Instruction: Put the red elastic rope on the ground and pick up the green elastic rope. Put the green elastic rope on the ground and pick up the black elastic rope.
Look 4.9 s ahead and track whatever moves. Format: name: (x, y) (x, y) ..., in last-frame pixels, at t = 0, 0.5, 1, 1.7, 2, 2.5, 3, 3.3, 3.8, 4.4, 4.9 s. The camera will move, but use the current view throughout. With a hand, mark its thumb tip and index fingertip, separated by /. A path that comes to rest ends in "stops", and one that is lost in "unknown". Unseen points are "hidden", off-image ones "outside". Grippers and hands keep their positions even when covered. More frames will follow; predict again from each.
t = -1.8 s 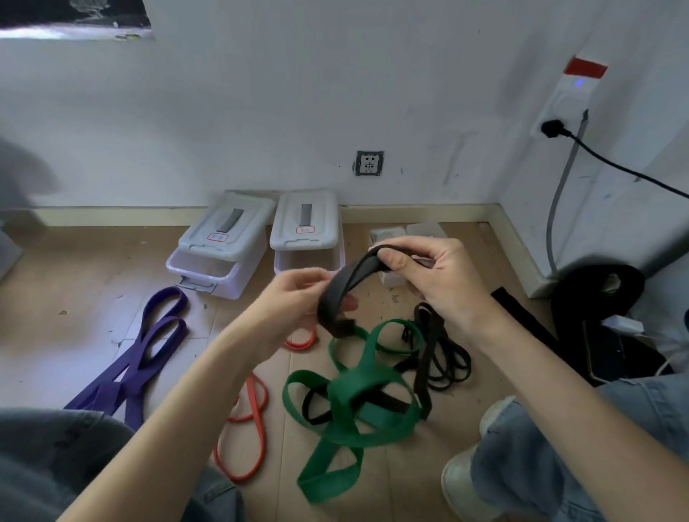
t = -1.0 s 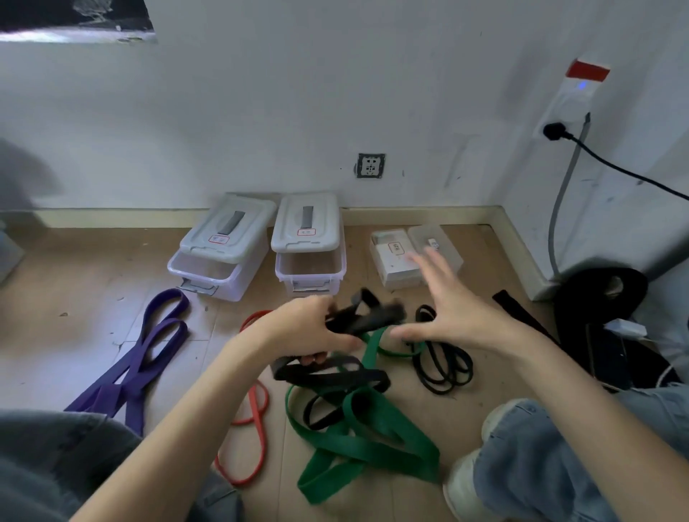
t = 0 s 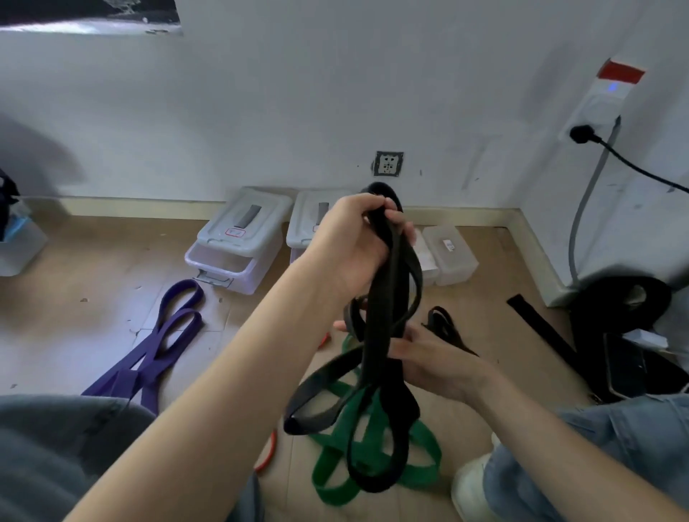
wide black elastic band: (384, 323) (471, 332) (454, 328) (455, 337) (471, 343) stops
green elastic band: (371, 441) (371, 441) (394, 377) (383, 399) (378, 397) (380, 399) (366, 418) (370, 400) (367, 370) (355, 373) (360, 373)
left hand: (390, 207)/(388, 201) (411, 259)/(421, 259) (394, 329)/(389, 326) (383, 373)/(380, 335) (376, 365)/(362, 333) (342, 381)/(369, 355) (332, 409)/(300, 383) (362, 393)/(347, 364) (342, 390)/(328, 362) (320, 373)/(320, 359) (383, 351)/(385, 336)
right hand: (364, 345)/(344, 324) (444, 313)/(450, 307) (450, 337)/(471, 316) (457, 361)/(465, 327) (458, 368)/(484, 333) (389, 382)/(389, 373) (380, 414)/(400, 396) (370, 398)/(375, 387) (378, 365)/(413, 355) (387, 360)/(414, 362) (459, 361)/(469, 356)

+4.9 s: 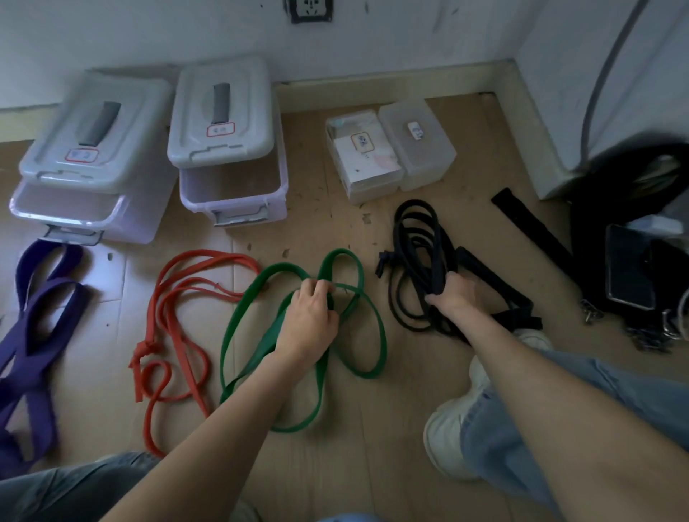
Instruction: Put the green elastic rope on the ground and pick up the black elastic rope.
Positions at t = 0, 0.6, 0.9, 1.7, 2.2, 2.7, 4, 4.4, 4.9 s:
wide black elastic band: (444, 269) (508, 241) (556, 216) hidden (196, 439) (196, 426) (196, 447) (284, 276) (283, 411)
green elastic band: (304, 334) (290, 350) stops
thin black elastic rope: (409, 280) (428, 300) (425, 315) stops
left hand: (328, 305)/(330, 282) (406, 251)/(379, 157) (372, 257)/(379, 205) unknown
right hand: (430, 294)/(443, 283) (519, 136)/(518, 182) (566, 35)/(550, 98) unknown

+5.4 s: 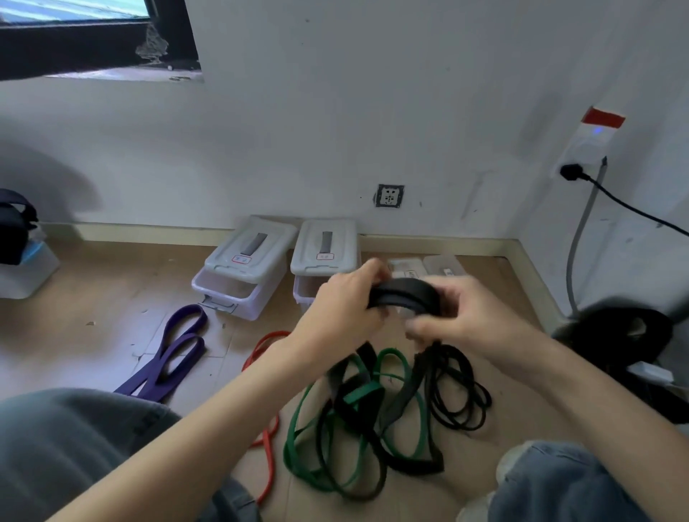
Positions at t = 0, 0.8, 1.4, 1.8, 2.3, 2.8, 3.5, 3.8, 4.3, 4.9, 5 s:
wide black elastic band: (393, 301) (410, 325) (390, 325) (409, 325) (421, 273) (437, 294) (436, 291) (450, 353) (422, 265) (431, 291) (420, 310)
left hand: (382, 304)/(393, 285) (363, 313)/(379, 314) (366, 312)/(384, 291) (362, 329)/(363, 324) (331, 333)/(327, 328) (343, 282)/(367, 293) (342, 274)/(366, 313) (350, 313)/(346, 307) (365, 319)/(364, 325) (373, 319)/(359, 323) (389, 310)/(368, 312)
right hand: (396, 330)/(390, 317) (397, 359)/(384, 344) (378, 350)/(372, 334) (391, 345)/(387, 328) (438, 271)/(430, 254) (452, 288)/(445, 275) (451, 287)/(444, 277) (427, 291)/(425, 279) (433, 272)/(434, 251) (422, 299)/(424, 284) (413, 326)/(423, 303)

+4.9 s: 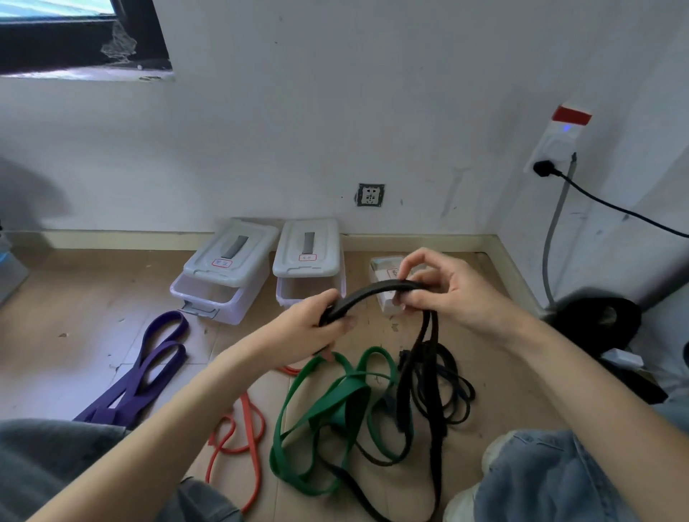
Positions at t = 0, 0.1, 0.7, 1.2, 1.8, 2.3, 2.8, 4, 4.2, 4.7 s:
wide black elastic band: (409, 288) (398, 308) (412, 297) (401, 310) (393, 306) (375, 340) (372, 302) (363, 299) (363, 306) (366, 302)
left hand: (353, 319)/(339, 323) (368, 309)/(347, 312) (349, 289)/(362, 298) (375, 323)/(384, 322) (361, 305)/(370, 313) (367, 355)/(373, 337) (364, 301)/(371, 296) (363, 300)/(371, 286) (362, 307)/(373, 290) (364, 312)/(362, 299)
right hand: (400, 296)/(401, 282) (392, 324)/(402, 301) (392, 311)/(387, 297) (371, 309)/(372, 299) (363, 316)/(359, 292) (367, 342)/(348, 324) (355, 316)/(381, 303) (372, 299)/(379, 278) (376, 298)/(380, 282) (370, 306)/(382, 291)

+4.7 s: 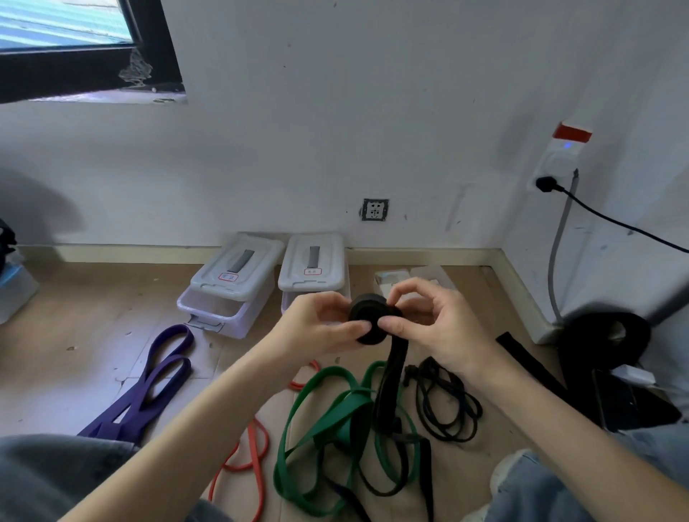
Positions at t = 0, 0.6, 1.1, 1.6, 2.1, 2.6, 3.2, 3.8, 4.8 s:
wide black elastic band: (371, 319) (365, 296) (368, 297) (363, 304) (366, 330) (366, 287) (357, 278) (372, 322) (361, 277)
left hand: (369, 328)/(367, 316) (351, 291)/(354, 282) (362, 299)/(366, 278) (364, 323)/(362, 304) (365, 338)/(373, 315) (358, 292)/(365, 277) (350, 289)/(360, 277) (365, 330)/(371, 309) (346, 290)/(358, 272)
right hand: (376, 322)/(387, 308) (371, 315)/(391, 302) (386, 309)/(398, 286) (384, 314)/(387, 293) (377, 325)/(356, 294) (377, 306)/(396, 286) (380, 302)/(392, 280) (385, 312)/(369, 282) (400, 282)/(407, 270)

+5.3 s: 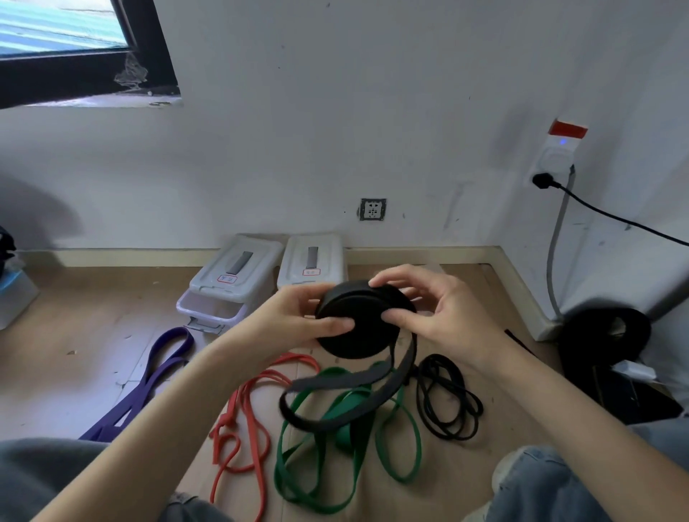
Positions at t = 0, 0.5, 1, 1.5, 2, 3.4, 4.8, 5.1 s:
wide black elastic band: (361, 319) (355, 274) (346, 311) (329, 291) (348, 325) (352, 328) (326, 297) (287, 305)
left hand: (351, 323)/(364, 296) (337, 281)/(347, 261) (336, 279)/(346, 280) (314, 241)/(326, 272) (349, 285)/(357, 287) (347, 294)/(355, 297) (316, 259)/(320, 276) (269, 273)/(270, 291)
right hand: (380, 312)/(371, 282) (388, 288)/(396, 266) (376, 306)/(380, 284) (368, 321)/(377, 294) (367, 305)/(368, 284) (377, 307)/(370, 282) (360, 270)/(342, 249) (272, 338)/(306, 270)

